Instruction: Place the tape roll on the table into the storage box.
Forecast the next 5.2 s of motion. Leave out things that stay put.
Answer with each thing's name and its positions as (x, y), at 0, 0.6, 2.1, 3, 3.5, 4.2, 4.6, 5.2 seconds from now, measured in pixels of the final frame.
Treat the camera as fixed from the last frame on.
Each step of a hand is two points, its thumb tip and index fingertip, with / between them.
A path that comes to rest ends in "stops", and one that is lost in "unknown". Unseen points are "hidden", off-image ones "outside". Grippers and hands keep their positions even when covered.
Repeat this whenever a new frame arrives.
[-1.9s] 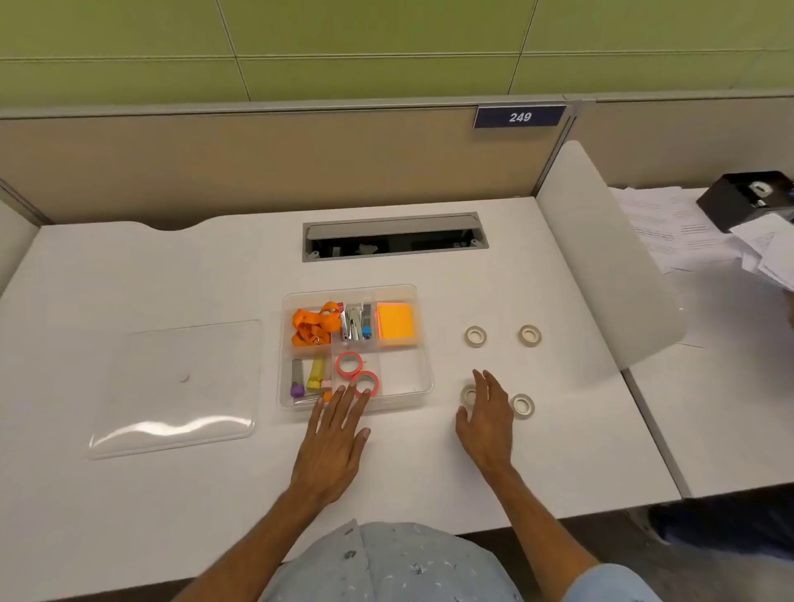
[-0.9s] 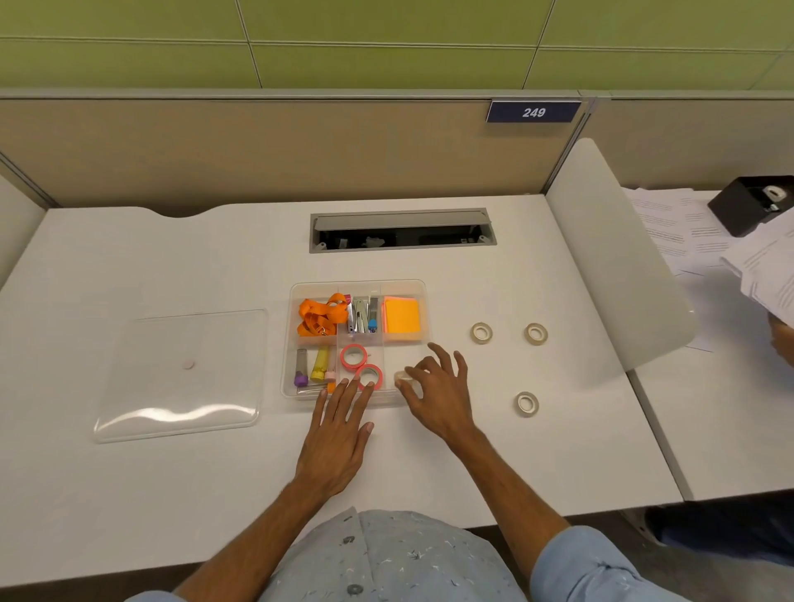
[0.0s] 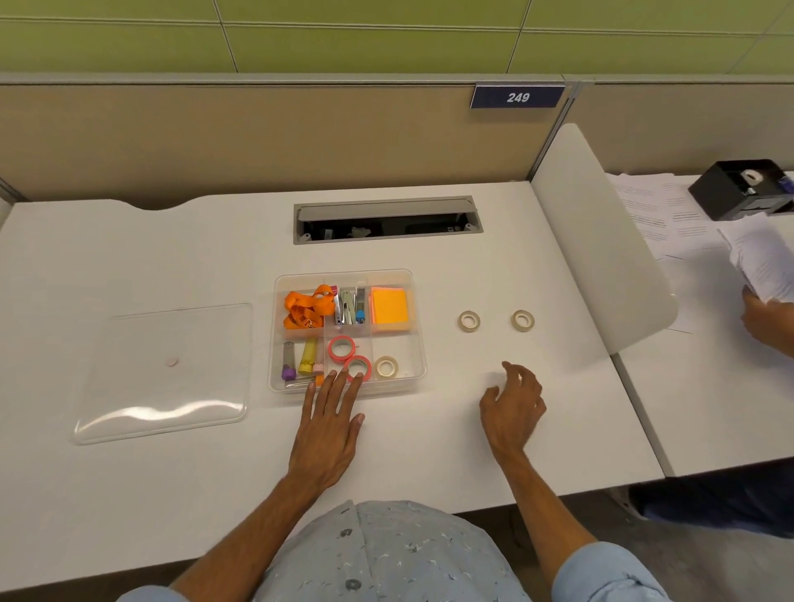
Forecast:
small clear tape roll: (491, 376) (477, 368) (407, 367) stops
small clear tape roll: (469, 321) (469, 321) (469, 321) (417, 335) (396, 348) stops
small clear tape roll: (522, 320) (522, 320) (522, 320) (522, 320) (522, 320) (522, 320) (488, 347) (400, 358)
right hand: (495, 394)/(507, 371) (466, 374)/(475, 359) (467, 357)/(471, 332) (415, 348)/(417, 329) (424, 347)/(423, 329) (511, 355)/(525, 334) (487, 364)/(492, 355) (399, 371)/(401, 347)

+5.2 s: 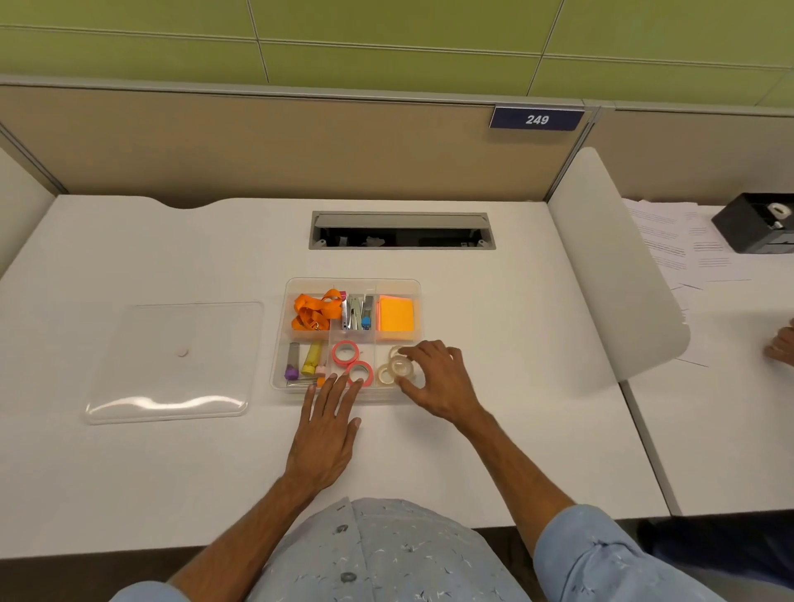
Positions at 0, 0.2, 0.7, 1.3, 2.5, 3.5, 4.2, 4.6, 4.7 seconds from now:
small clear tape roll: (401, 366) (404, 372) (388, 370) (388, 370) (390, 369) (387, 347) stops
right hand: (398, 378)/(403, 355) (398, 377)/(402, 358) (421, 362)/(413, 350) (396, 380)/(399, 351) (378, 372)/(394, 364) (380, 353)/(398, 328) (380, 354)/(400, 330) (404, 366)/(404, 367) (402, 370)/(406, 373)

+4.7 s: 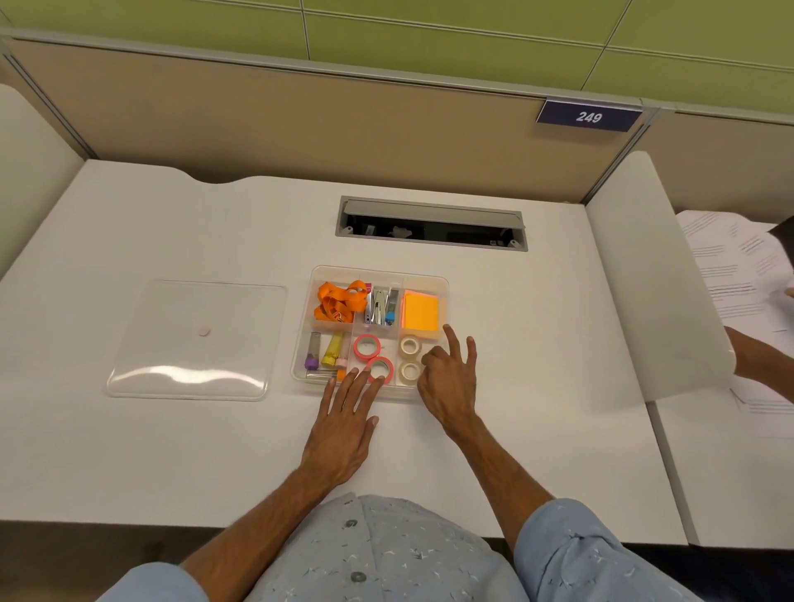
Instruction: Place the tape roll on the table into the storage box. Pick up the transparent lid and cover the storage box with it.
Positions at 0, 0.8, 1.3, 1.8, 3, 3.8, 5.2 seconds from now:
small clear tape roll: hidden hidden (436, 372) (416, 371) (408, 374) stops
left hand: (376, 419)/(374, 379) (378, 416)/(375, 379) (377, 419)/(374, 380) (377, 418)/(374, 379) (378, 417)/(375, 379) (257, 390)/(251, 355) (138, 388)/(161, 378)
right hand: (424, 371)/(427, 374) (435, 375)/(427, 369) (435, 380)/(432, 371) (424, 364)/(423, 361) (415, 368)/(420, 368) (296, 360)/(298, 331) (282, 373)/(243, 341)

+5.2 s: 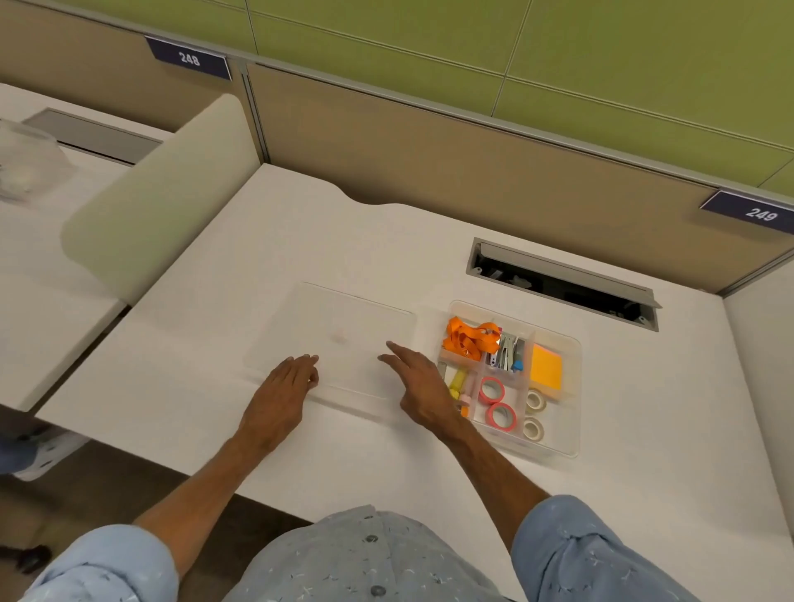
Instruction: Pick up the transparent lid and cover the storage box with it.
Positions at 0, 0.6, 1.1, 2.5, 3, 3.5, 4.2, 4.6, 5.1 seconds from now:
transparent plastic lid: (335, 344) (329, 307) (345, 322) (499, 368) (499, 374) stops
left hand: (298, 376)/(312, 371) (249, 287)/(222, 265) (262, 308)/(266, 297) (435, 354)/(436, 332) (435, 368)/(435, 345) (430, 365)/(434, 341) (461, 383)/(444, 352) (470, 382)/(447, 350) (478, 387)/(453, 349)
right hand: (415, 396)/(386, 356) (402, 328)/(395, 325) (428, 328)/(426, 310) (584, 395)/(588, 378) (588, 400)/(590, 383) (584, 397)/(586, 384) (549, 406)/(573, 382) (543, 401)/(574, 378) (550, 394)/(576, 370)

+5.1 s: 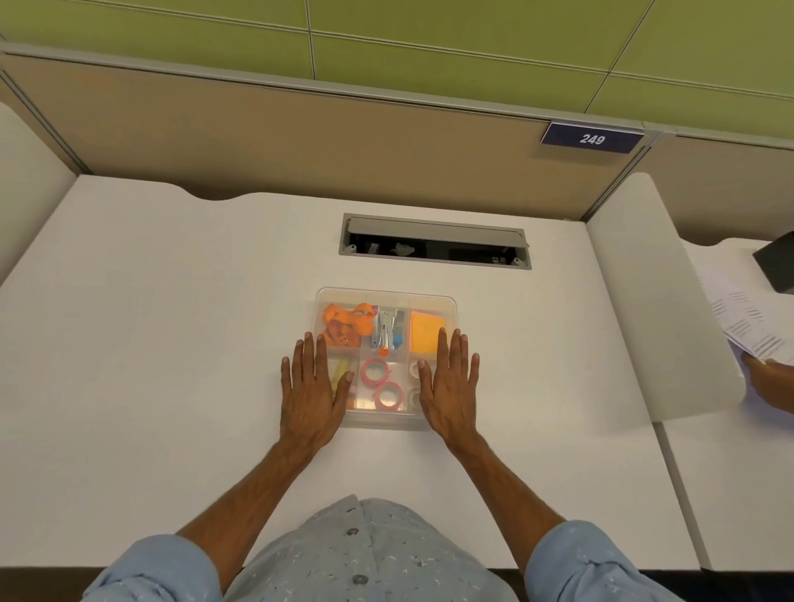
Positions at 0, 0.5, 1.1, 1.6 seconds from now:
left hand: (349, 376)/(322, 343) (371, 410)/(335, 350) (361, 339)/(337, 303) (365, 327)/(346, 292)
right hand: (421, 363)/(444, 333) (382, 407)/(411, 345) (410, 336)/(427, 309) (412, 319)/(429, 295)

